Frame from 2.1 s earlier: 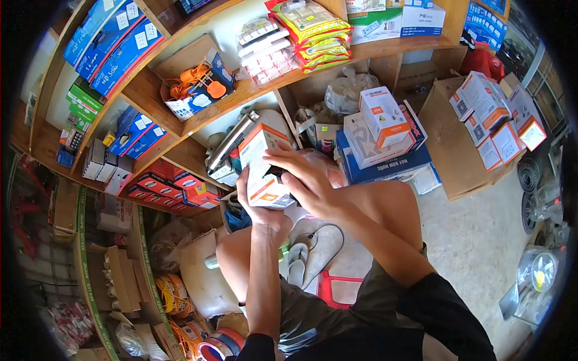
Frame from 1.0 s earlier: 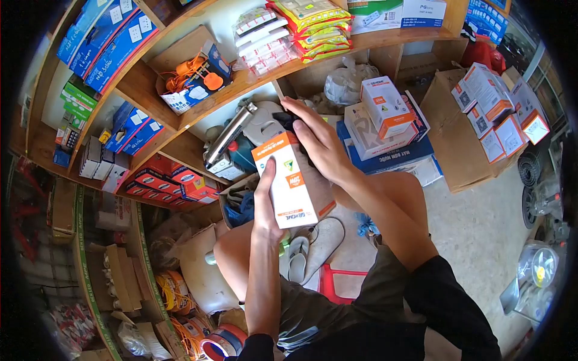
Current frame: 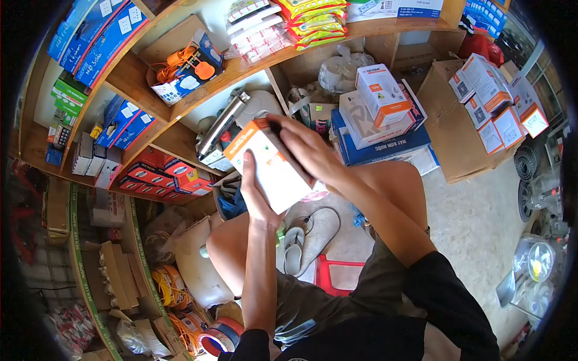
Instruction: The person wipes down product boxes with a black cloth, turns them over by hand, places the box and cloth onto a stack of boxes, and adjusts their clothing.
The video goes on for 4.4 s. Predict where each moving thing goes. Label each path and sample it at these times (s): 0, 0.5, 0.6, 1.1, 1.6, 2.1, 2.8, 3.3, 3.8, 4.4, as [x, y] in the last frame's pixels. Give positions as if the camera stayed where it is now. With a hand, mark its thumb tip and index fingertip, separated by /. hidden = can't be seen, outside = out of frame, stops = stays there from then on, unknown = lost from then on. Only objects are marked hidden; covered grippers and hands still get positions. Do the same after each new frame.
white and orange light bulb box: [269, 166] [260, 160] [271, 150] [261, 159] [278, 170] [251, 160] [271, 159] [272, 168] [257, 167] [281, 178]
black cloth: [278, 132] [294, 142] [303, 142] [268, 151] [279, 114] [273, 156] [296, 129] [280, 138] [271, 157] [282, 120]
left hand: [242, 152]/[266, 137] [229, 157]/[257, 135] [230, 145]/[251, 129] [235, 143]/[265, 129] [243, 152]/[275, 140] [227, 151]/[240, 135] [233, 151]/[256, 132] [234, 151]/[266, 133] [224, 153]/[253, 135] [230, 151]/[268, 134]
right hand: [283, 133]/[270, 120] [289, 131]/[276, 125] [299, 131]/[285, 116] [284, 166]/[267, 142] [290, 123]/[281, 95] [280, 162]/[263, 138] [297, 124]/[284, 109] [285, 143]/[272, 121] [279, 181]/[256, 158] [291, 124]/[282, 111]

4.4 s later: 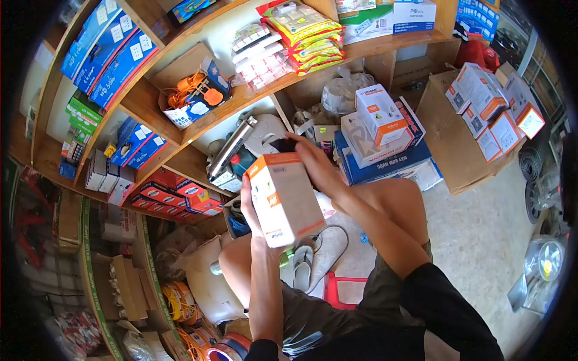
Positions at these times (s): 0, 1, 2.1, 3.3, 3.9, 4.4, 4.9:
white and orange light bulb box: [285, 199] [369, 149] [499, 73] [503, 81] stops
white and orange light bulb box: [380, 114] [380, 114] [380, 114] [374, 113] [390, 94] [294, 157] [281, 149]
black cloth: [285, 145] [426, 167] [508, 77] [398, 132] [472, 181] [378, 190] [397, 113]
left hand: [239, 175]/[272, 159] [302, 151]/[296, 144] [284, 145]/[287, 137] [259, 159]/[264, 150] [259, 169]/[278, 137] [256, 150]/[293, 122] [243, 148]/[266, 123]
right hand: [294, 149]/[286, 137] [405, 162]/[410, 137] [497, 71]/[515, 70] [382, 123]/[398, 105] [466, 132]/[446, 105] [337, 157]/[343, 131] [404, 36]/[363, 37]

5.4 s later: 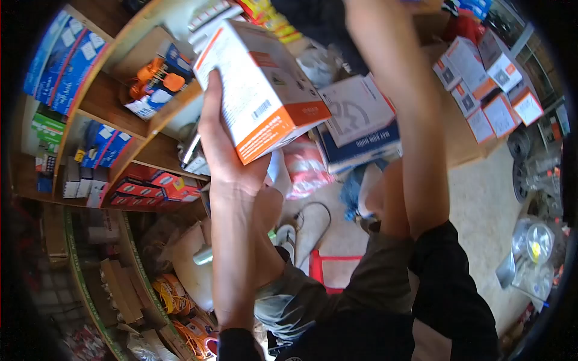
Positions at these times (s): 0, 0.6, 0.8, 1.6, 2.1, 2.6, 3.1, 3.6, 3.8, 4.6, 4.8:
white and orange light bulb box: [259, 90] [211, 92] [190, 107] [229, 91] [252, 81] [264, 76] [250, 85] [218, 90] [244, 93] [216, 86] [223, 93]
black cloth: [323, 23] [224, 94] [205, 116] [271, 58] [318, 59] [326, 44] [286, 29] [256, 51] [277, 35] [257, 72] [258, 73]
left hand: [211, 77]/[245, 66] [187, 87]/[225, 73] [171, 99]/[209, 83] [212, 79]/[250, 69] [215, 76]/[252, 63] [241, 67]/[272, 67] [235, 71]/[280, 70] [210, 75]/[254, 69] [239, 74]/[279, 73] [220, 72]/[241, 62] [218, 76]/[249, 66]
right hand: outside [215, 94]/[188, 72] [200, 125]/[171, 102] [253, 74]/[253, 33] [326, 27]/[308, 26] [331, 44]/[322, 12] [279, 53]/[266, 13] [255, 77]/[237, 29] [281, 44]/[270, 8] [259, 79]/[249, 37] [257, 72]/[245, 27]

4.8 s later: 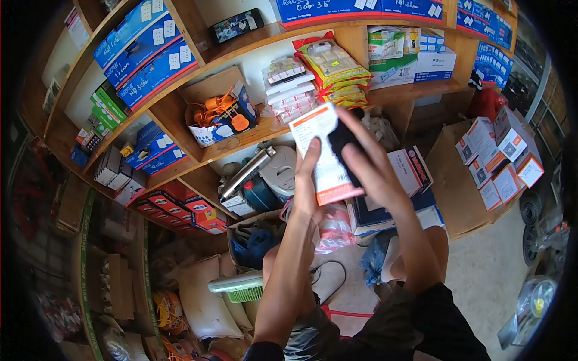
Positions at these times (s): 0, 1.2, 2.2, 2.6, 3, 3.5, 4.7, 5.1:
white and orange light bulb box: [324, 154] [314, 153] [334, 157] [337, 157] [332, 155] [323, 147] [339, 162] [331, 154]
black cloth: [346, 146] [345, 162] [357, 155] [361, 157] [356, 154] [354, 154] [363, 144] [364, 164]
left hand: [311, 138]/[327, 134] [317, 140]/[285, 130] [332, 142]/[301, 129] [336, 142]/[306, 129] [329, 140]/[306, 128] [313, 132]/[326, 129] [325, 142]/[344, 141] [318, 141]/[336, 140]
right hand: [347, 146]/[341, 110] [341, 155]/[341, 144] [356, 137]/[344, 139] [360, 140]/[349, 139] [353, 146]/[349, 138] [352, 151]/[348, 125] [361, 161]/[353, 130] [364, 153]/[352, 130]

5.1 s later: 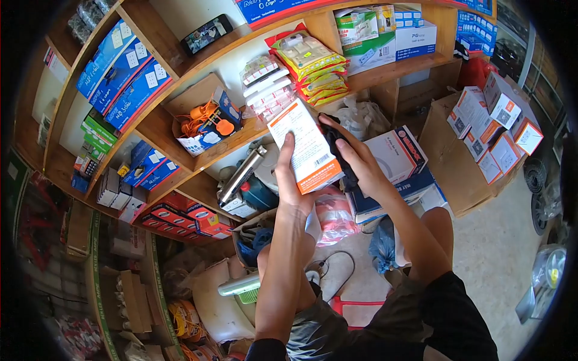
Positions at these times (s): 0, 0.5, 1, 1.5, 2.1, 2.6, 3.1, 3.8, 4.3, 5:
white and orange light bulb box: [305, 146] [305, 144] [301, 143] [319, 152] [324, 157] [328, 157] [307, 148] [310, 153] [310, 153] [338, 174]
black cloth: [340, 152] [347, 158] [330, 167] [341, 144] [347, 144] [351, 134] [337, 150] [343, 152] [343, 169] [368, 161]
left hand: [289, 135]/[310, 131] [284, 134]/[298, 127] [305, 135]/[261, 113] [302, 139]/[311, 135] [304, 143]/[320, 140] [312, 144]/[322, 142] [291, 138]/[306, 132] [294, 143]/[303, 140] [298, 139]/[292, 129] [337, 163]/[330, 147]
right hand: [337, 140]/[324, 119] [341, 142]/[330, 133] [330, 160]/[330, 129] [341, 141]/[334, 115] [348, 142]/[336, 121] [353, 138]/[342, 111] [336, 154]/[325, 127] [339, 135]/[322, 118] [340, 140]/[316, 145] [371, 126]/[348, 135]

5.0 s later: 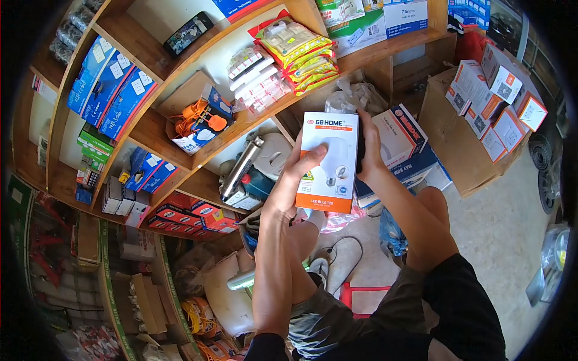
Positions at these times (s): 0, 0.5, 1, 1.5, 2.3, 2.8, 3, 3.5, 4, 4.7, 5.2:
white and orange light bulb box: [328, 162] [333, 154] [325, 155] [288, 147] [301, 151] [316, 155] [322, 168] [324, 164] stops
black cloth: [361, 144] [370, 139] [349, 143] [340, 142] [331, 153] [355, 160] [360, 147] [364, 132] [358, 142] [352, 147] [355, 141]
left hand: [323, 151]/[319, 134] [317, 139]/[329, 138] [315, 131]/[300, 121] [264, 127]/[283, 121] [276, 130]/[301, 126] [295, 130]/[322, 132] [304, 138]/[325, 141] [309, 136]/[322, 138] [312, 136]/[330, 141] [309, 134]/[329, 132] [309, 132]/[324, 134]
right hand: [361, 108]/[338, 119] [362, 108]/[333, 115] [350, 112]/[337, 101] [348, 110]/[329, 95] [334, 133]/[323, 124] [336, 144]/[351, 148] [348, 125]/[358, 130] [346, 119]/[354, 123] [345, 120]/[353, 126] [351, 111]/[354, 121] [356, 107]/[356, 118]

